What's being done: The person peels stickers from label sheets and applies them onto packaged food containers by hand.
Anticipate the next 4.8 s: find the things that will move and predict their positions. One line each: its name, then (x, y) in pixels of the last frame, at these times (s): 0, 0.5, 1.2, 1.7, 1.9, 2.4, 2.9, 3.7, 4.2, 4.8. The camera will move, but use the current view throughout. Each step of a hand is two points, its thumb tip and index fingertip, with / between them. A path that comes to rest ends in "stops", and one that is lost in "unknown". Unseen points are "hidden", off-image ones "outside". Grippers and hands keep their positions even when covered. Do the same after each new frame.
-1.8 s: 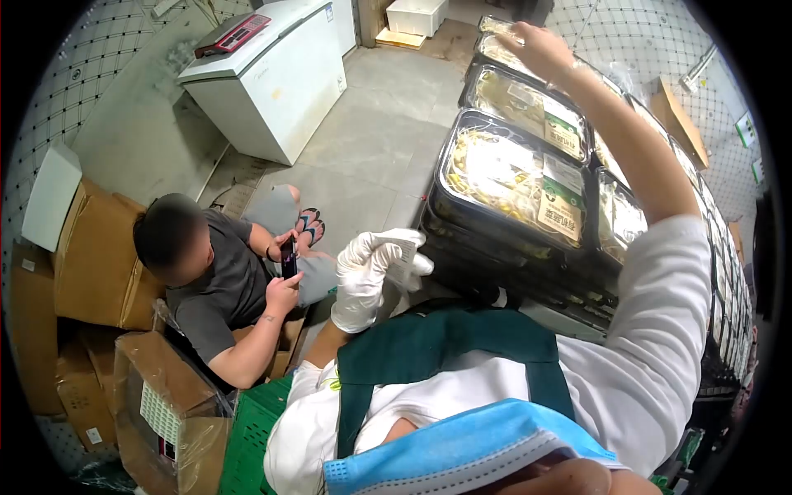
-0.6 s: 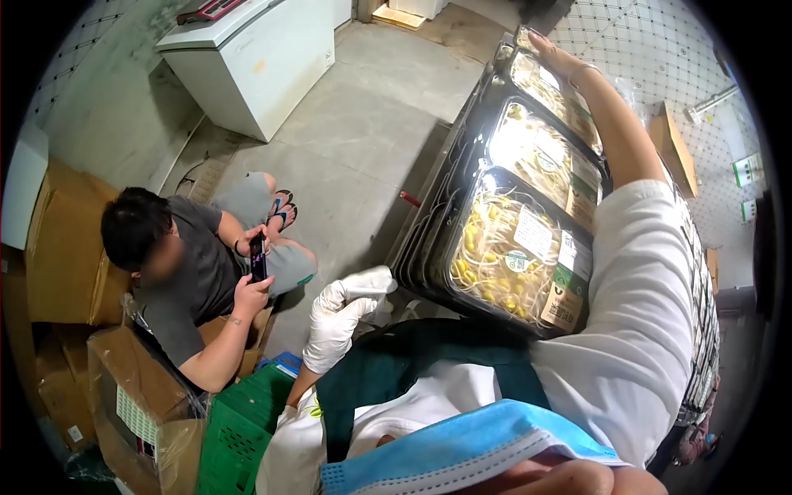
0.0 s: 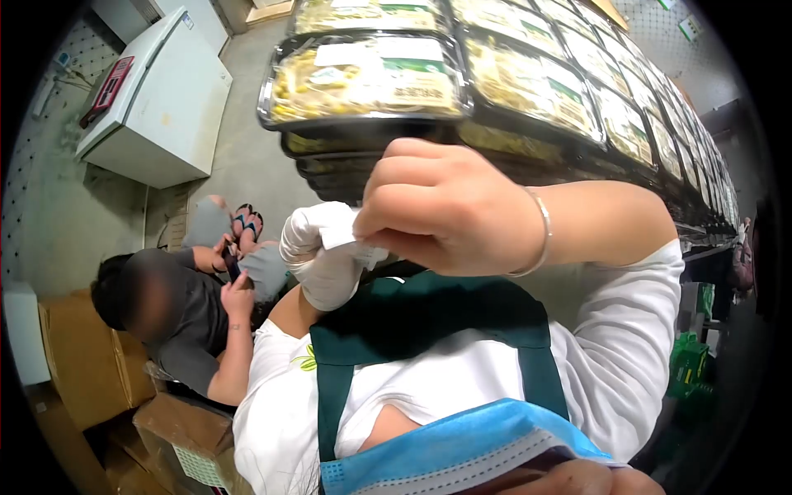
bunch of white label sheets: (346, 235) (530, 256) (538, 224) (485, 227) (495, 218) (487, 176) (442, 204) (432, 123) (429, 120) (387, 176)
small white printed sticker: (342, 233) (512, 62) stops
small white printed sticker: hidden hidden (551, 186) outside (494, 7) stops
left hand: (362, 231)/(362, 206) (529, 246)/(543, 234) (541, 218)/(541, 218) (481, 222)/(481, 211) (490, 208)/(497, 182) (489, 167)/(495, 151) (438, 196)/(437, 170) (434, 129)/(423, 88) (437, 129)/(436, 111) (389, 179)/(392, 155)
right hand: (390, 227)/(378, 207) (519, 60)/(525, 53) (582, 163)/(585, 153) (497, 1)/outside (516, 22)/(504, 9) outside outside (469, 112)/(459, 84) outside outside

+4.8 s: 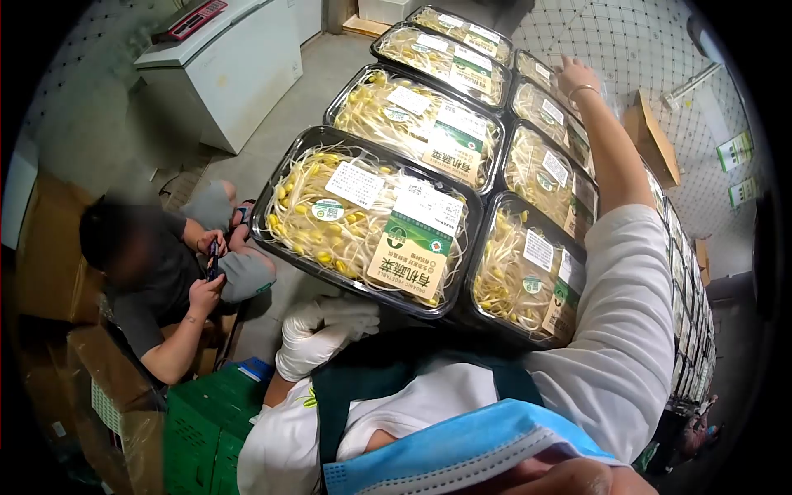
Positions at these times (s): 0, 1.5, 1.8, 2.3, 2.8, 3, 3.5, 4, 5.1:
bunch of white label sheets: (353, 319) (565, 433) (548, 423) (555, 432) (550, 413) (537, 407) (555, 410) (513, 388) (508, 383)
small white printed sticker: hidden (628, 376) (618, 307) stops
small white printed sticker: hidden hidden hidden hidden (644, 244) (625, 231) stops
left hand: (352, 324)/(367, 301) (560, 437)/(570, 423) (552, 418)/(554, 413) (564, 425)/(573, 410) (554, 405)/(559, 396) (539, 404)/(547, 397) (552, 402)/(556, 402) (515, 382)/(516, 375) (504, 378)/(512, 371)
right hand: (547, 63)/(557, 55) (632, 387)/(632, 378) (620, 310)/(626, 308) (630, 363)/(634, 325) (648, 250)/(649, 243) (633, 232)/(639, 219) (604, 404)/(616, 375) (627, 168)/(629, 164) (639, 126)/(640, 130)

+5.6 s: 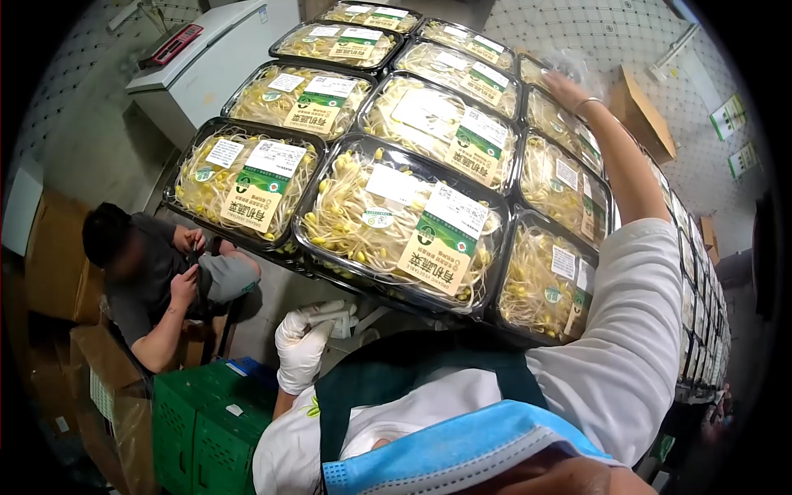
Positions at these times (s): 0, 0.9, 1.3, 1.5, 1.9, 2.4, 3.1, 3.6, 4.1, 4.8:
bunch of white label sheets: (334, 319) (539, 407) (579, 421) (574, 422) (582, 425) (580, 395) (594, 385) (554, 377) (592, 391) (517, 373)
small white printed sticker: hidden (537, 393) (658, 320) (631, 292) (631, 299) stops
small white printed sticker: hidden hidden hidden hidden hidden (651, 238) (634, 231) stops
left hand: (331, 326)/(330, 304) (535, 397)/(533, 405) (584, 416)/(592, 406) (575, 416)/(586, 410) (596, 408)/(601, 396) (587, 394)/(591, 386) (598, 388)/(603, 378) (552, 383)/(566, 372) (595, 379)/(603, 371) (521, 380)/(530, 368)
right hand: (546, 78)/(548, 68) (551, 421)/(560, 402) (663, 329)/(670, 308) (634, 303)/(640, 279) (639, 343)/(645, 304) (651, 238)/(651, 232) (621, 373)/(623, 366) (631, 169)/(635, 162) (622, 372)/(626, 374) (630, 132)/(637, 128)

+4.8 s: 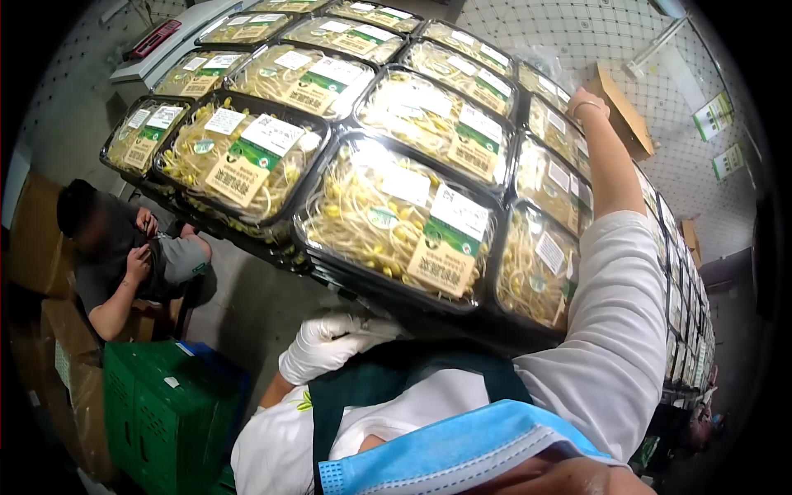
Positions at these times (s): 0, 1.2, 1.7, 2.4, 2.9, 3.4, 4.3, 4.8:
bunch of white label sheets: (371, 332) (560, 416) (584, 413) (557, 392) (573, 382) (573, 365) (566, 377) (554, 350)
small white printed sticker: hidden hidden (598, 422) (628, 234) stops
left hand: (378, 342)/(390, 329) (564, 411)/(578, 397) (591, 406)/(589, 404) (560, 384)/(573, 374) (577, 374)/(581, 355) (574, 366)/(582, 356) (567, 365)/(571, 357) (552, 343)/(547, 297)
right hand: (564, 87)/(577, 85) (640, 307)/(643, 284) (604, 417)/(613, 405) (631, 224)/(632, 220) (620, 285)/(619, 242) (650, 195)/(650, 195) (607, 351)/(616, 346) (572, 343)/(580, 336)

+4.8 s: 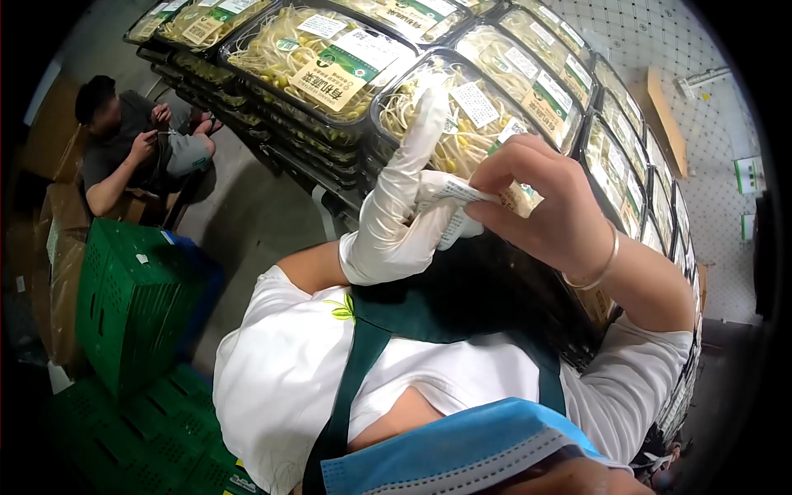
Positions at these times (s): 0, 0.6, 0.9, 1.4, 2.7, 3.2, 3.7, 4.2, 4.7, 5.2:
bunch of white label sheets: (448, 200) (474, 210) (458, 243) (405, 208) (587, 385) (587, 404) (578, 378) (592, 398) (569, 364) (594, 388)
left hand: (453, 199)/(426, 103) (455, 208)/(461, 134) (454, 218)/(467, 207) (396, 195)/(396, 182) (583, 383)/(598, 383) (587, 397)/(595, 395) (575, 376)/(583, 380) (590, 384)/(588, 387) (564, 365)/(573, 365) (601, 372)/(600, 378)
right hand: (484, 206)/(491, 190) (496, 227)/(508, 202) (490, 234)/(498, 225) (634, 66)/(643, 74) (650, 328)/(649, 325) (619, 392)/(627, 379) (658, 249)/(661, 247) (609, 401)/(616, 391) (664, 206)/(670, 200) (615, 380)/(627, 376)

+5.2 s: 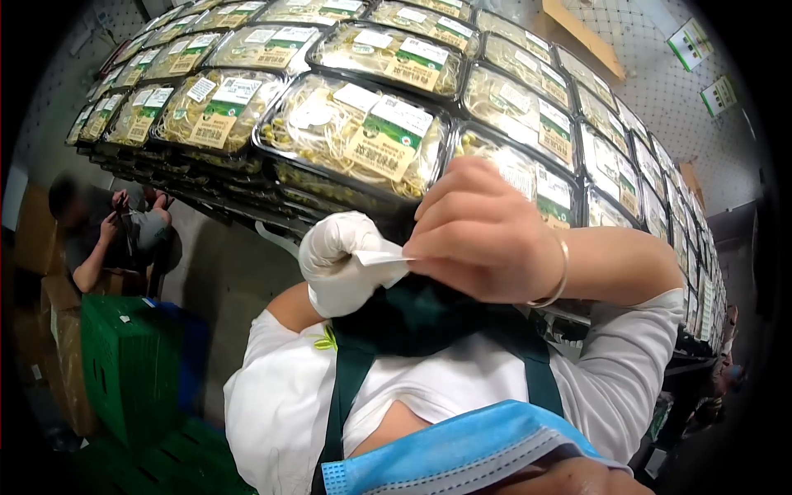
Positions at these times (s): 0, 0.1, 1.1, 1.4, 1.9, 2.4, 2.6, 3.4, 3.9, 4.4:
bunch of white label sheets: (381, 264) (397, 231) (513, 341) (576, 358) (582, 366) (568, 330) (575, 332) (567, 306) (573, 291) (497, 291)
small white printed sticker: hidden hidden (513, 338) (637, 221) (624, 229) (612, 235) stops
left hand: (406, 242)/(408, 252) (400, 238)/(410, 225) (517, 325)/(517, 326) (582, 353)/(584, 342) (580, 366)/(582, 361) (566, 332)/(573, 324) (574, 329)/(585, 314) (563, 310)/(575, 299) (571, 297)/(578, 287) (494, 303)/(506, 291)
right hand: (425, 241)/(427, 220) (474, 33)/(474, 25) (553, 346)/(554, 321) (637, 233)/(634, 224) (624, 305)/(623, 291) (606, 144)/(609, 141) (613, 155)/(617, 151) (603, 108)/(607, 104) (619, 165)/(619, 148) (595, 72)/(595, 67)

